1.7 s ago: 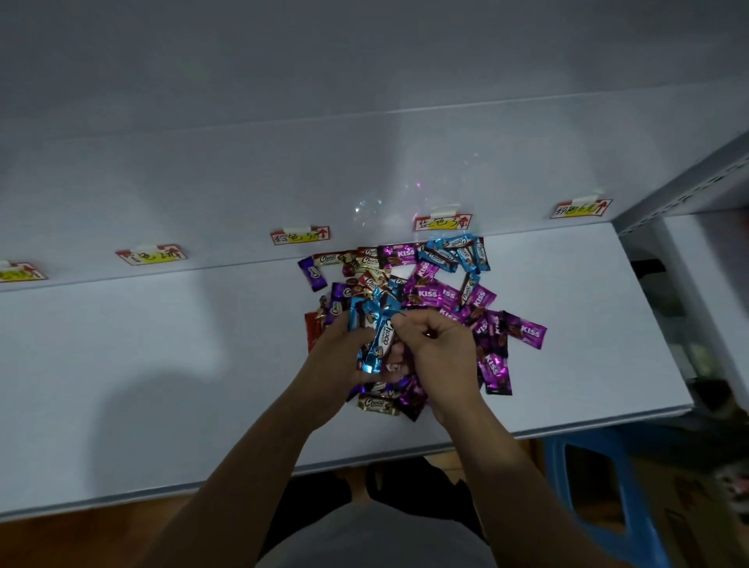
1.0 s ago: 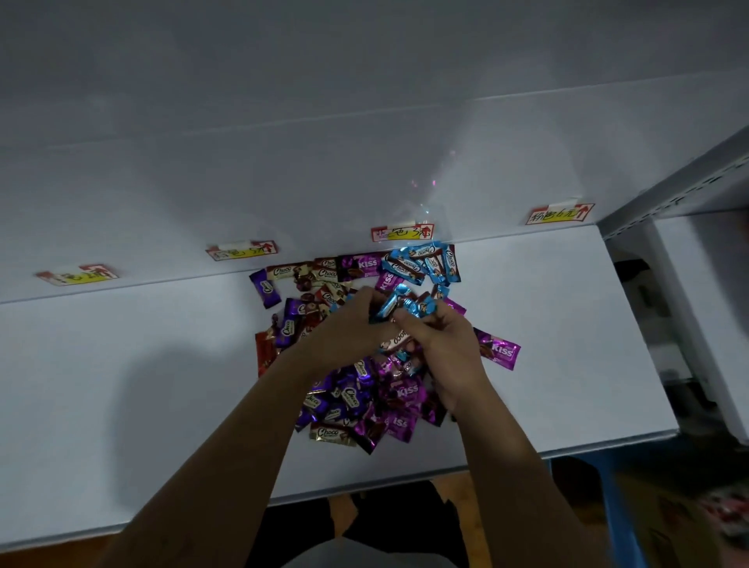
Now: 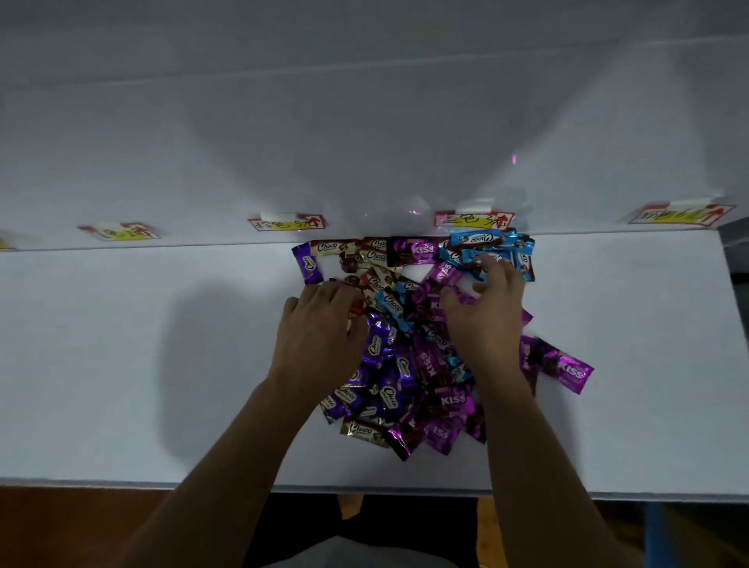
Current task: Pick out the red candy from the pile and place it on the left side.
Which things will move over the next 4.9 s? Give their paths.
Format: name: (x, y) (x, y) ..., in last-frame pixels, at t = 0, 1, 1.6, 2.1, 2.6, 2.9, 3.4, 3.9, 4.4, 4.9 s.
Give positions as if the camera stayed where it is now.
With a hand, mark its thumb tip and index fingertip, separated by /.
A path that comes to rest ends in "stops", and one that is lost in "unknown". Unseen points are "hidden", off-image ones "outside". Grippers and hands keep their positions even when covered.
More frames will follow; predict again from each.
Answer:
red wrapped candy bar: (296, 334) (296, 334) (296, 334) (296, 334) (296, 334) (300, 324) (309, 332) (301, 330) (340, 340) (341, 326)
red wrapped candy bar: (341, 323) (341, 323) (341, 323) (341, 323) (341, 323) (341, 323) (340, 333) (334, 327) (380, 342) hidden
left hand: (360, 314)/(355, 299) (93, 460)/(93, 408) (157, 463)/(151, 414) (359, 429)/(343, 392) (303, 361)/(291, 351) (302, 343)/(285, 332) (312, 339)/(294, 340) (296, 336)/(298, 315) (331, 348)/(340, 346) (327, 339)/(341, 348)
right hand: (447, 284)/(484, 250) (138, 470)/(140, 409) (203, 475)/(205, 416) (428, 432)/(428, 390) (378, 386)/(373, 346) (350, 345)/(341, 318) (341, 341)/(330, 317) (331, 324)/(333, 311) (365, 344)/(364, 334) (419, 337)/(424, 306)

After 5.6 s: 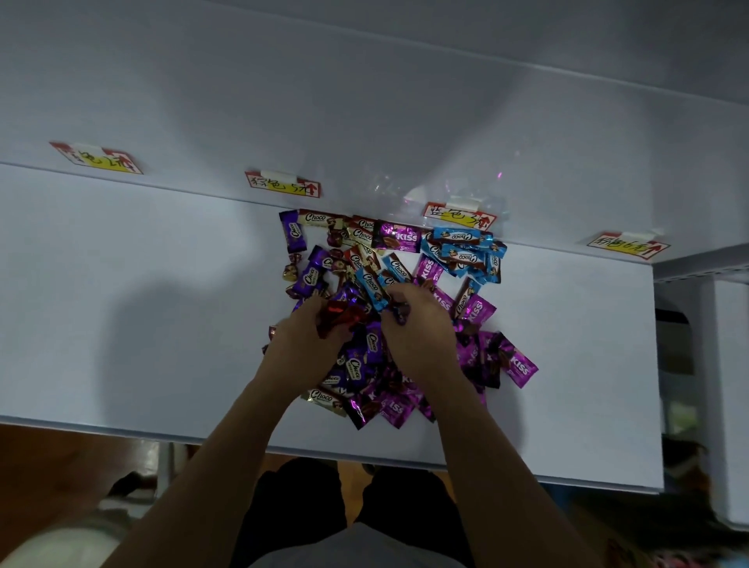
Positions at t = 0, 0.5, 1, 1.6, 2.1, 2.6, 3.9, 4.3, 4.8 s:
red wrapped candy bar: (339, 315) (331, 316) (354, 318) (368, 377) (315, 399) (92, 349) outside outside outside
red wrapped candy bar: hidden hidden hidden (398, 382) (336, 399) (131, 356) outside outside outside
left hand: (348, 323)/(341, 315) (332, 320)/(326, 324) (353, 328)/(339, 326) (384, 396)/(391, 377) (326, 415)/(326, 413) (56, 363)/(61, 352) outside outside outside
right hand: (386, 307)/(388, 282) (394, 318)/(411, 282) (433, 308)/(451, 272) (382, 386)/(392, 380) (347, 409)/(349, 395) (120, 370)/(126, 380) outside outside outside

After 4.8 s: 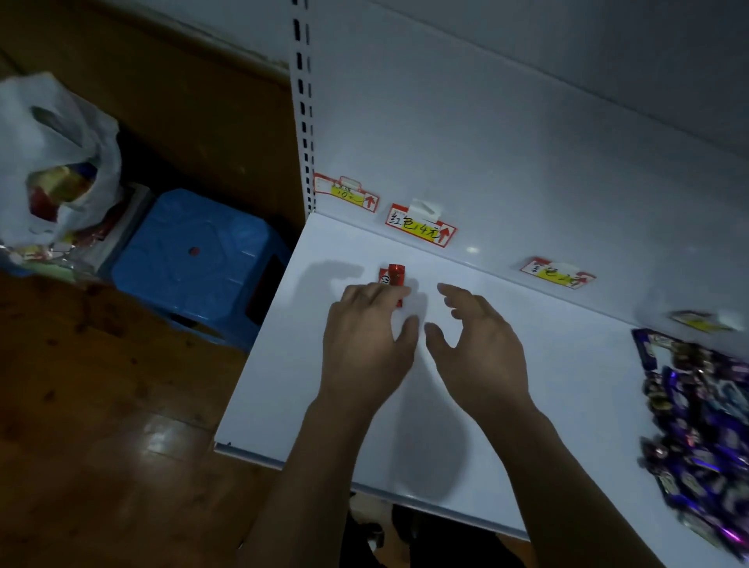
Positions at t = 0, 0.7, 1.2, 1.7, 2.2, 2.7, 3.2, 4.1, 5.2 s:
dark red twist-wrapped candies: (639, 457) (639, 457) (650, 449) (618, 445) (693, 416) (683, 417) (620, 402) (612, 390) outside
handful of maroon twist-wrapped candies: hidden hidden hidden hidden hidden hidden (725, 392) outside outside
left hand: (418, 310)/(403, 285) outside (714, 486)/(707, 451) (667, 461)/(666, 450) (744, 437)/(744, 434) (738, 431)/(732, 435) (668, 409)/(658, 407) (643, 389)/(636, 385) outside
right hand: (424, 318)/(440, 279) outside outside (695, 468)/(684, 453) outside outside (704, 391)/(702, 380) (712, 364)/(719, 346) outside

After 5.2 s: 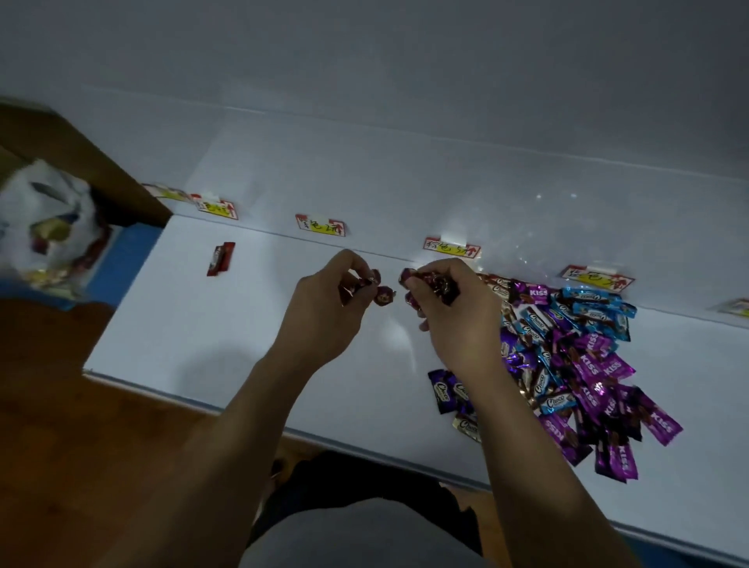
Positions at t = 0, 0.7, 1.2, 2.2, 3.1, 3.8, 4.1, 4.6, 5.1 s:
dark red twist-wrapped candies: (366, 288) (208, 309) (140, 305) (178, 250) hidden (165, 245) stops
handful of maroon twist-wrapped candies: (427, 287) (258, 296) (175, 300) (189, 253) hidden (173, 235) stops
left hand: (373, 282)/(369, 277) (191, 305)/(178, 302) (121, 293)/(114, 293) (160, 251)/(162, 240) (101, 209)/(106, 191) (265, 273)/(285, 242) (484, 436)/(482, 398) (506, 489)/(501, 436) (498, 379)/(489, 351)
right hand: (413, 277)/(417, 275) (231, 299)/(230, 293) (139, 292)/(142, 292) (152, 248)/(164, 236) (110, 213)/(123, 183) (308, 285)/(336, 246) (552, 476)/(590, 441) (549, 530)/(572, 501) (525, 434)/(538, 430)

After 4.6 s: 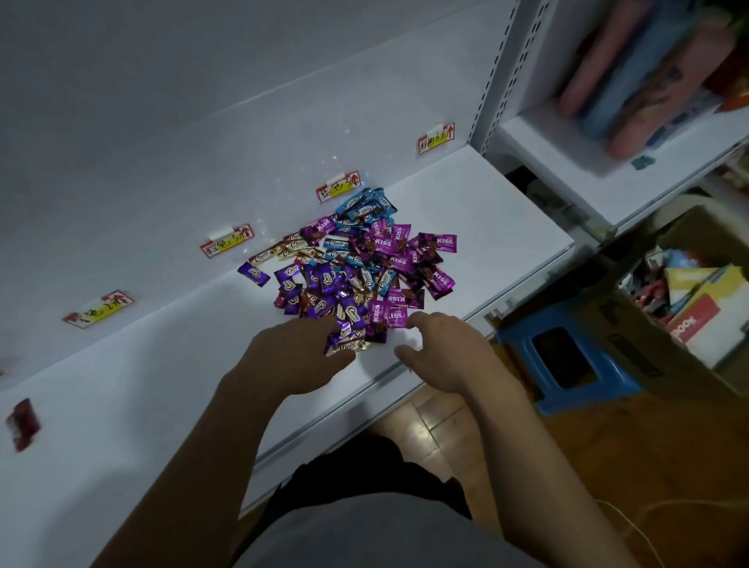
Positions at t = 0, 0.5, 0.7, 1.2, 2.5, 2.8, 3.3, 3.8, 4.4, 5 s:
red wrapped candy bars: hidden hidden hidden hidden hidden (308, 300) (277, 316) (274, 317) (274, 323) (313, 311)
left hand: (355, 345)/(339, 321) (304, 288)/(294, 278) (301, 279)/(293, 267) (379, 291)/(351, 265) (312, 296)/(296, 287) (316, 299)/(304, 291) (265, 319)/(264, 310) (294, 322)/(264, 315) (273, 325)/(263, 327) (314, 313)/(315, 314)
right hand: (395, 344)/(404, 319) (349, 306)/(361, 298) (351, 290)/(357, 274) (391, 252)/(398, 225) (339, 312)/(324, 294) (353, 292)/(349, 273) (314, 293)/(308, 280) (314, 294)/(312, 279) (318, 296)/(309, 284) (326, 283)/(327, 285)

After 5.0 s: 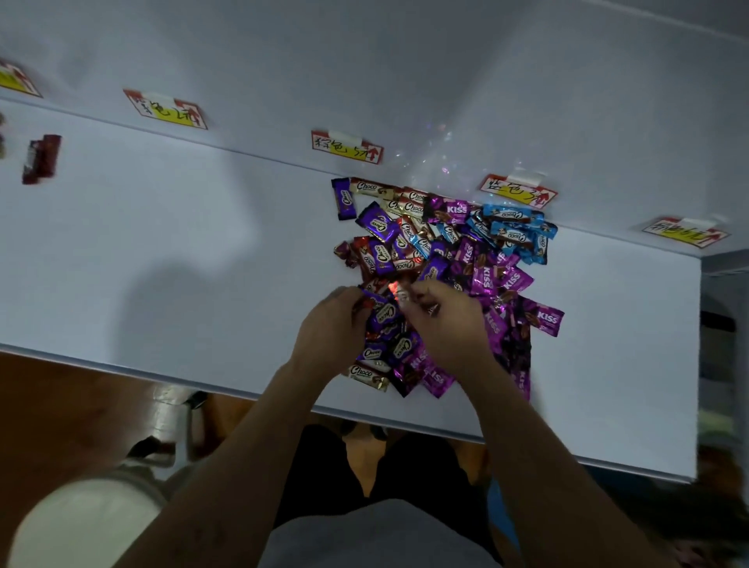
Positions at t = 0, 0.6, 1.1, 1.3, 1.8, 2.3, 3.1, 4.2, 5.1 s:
red wrapped candy bars: (365, 300) (371, 278) (345, 271) (346, 258) (366, 251) (360, 253) (349, 252) (325, 296) (310, 288)
red Choco candy bar: (401, 294) (424, 301) (394, 285) (397, 281) (426, 252) (425, 252) (451, 263) (396, 259) (331, 279)
left hand: (364, 303)/(364, 302) (382, 280)/(360, 266) (344, 272)/(340, 272) (354, 261)/(345, 262) (381, 263)/(362, 231) (365, 260)/(353, 244) (359, 260)/(358, 273) (333, 277)/(325, 254) (309, 266)/(332, 246)
right hand: (404, 294)/(403, 292) (425, 298)/(425, 298) (394, 284)/(395, 277) (399, 284)/(400, 270) (425, 252)/(430, 253) (424, 255)/(423, 259) (449, 266)/(447, 273) (398, 258)/(396, 246) (406, 242)/(419, 223)

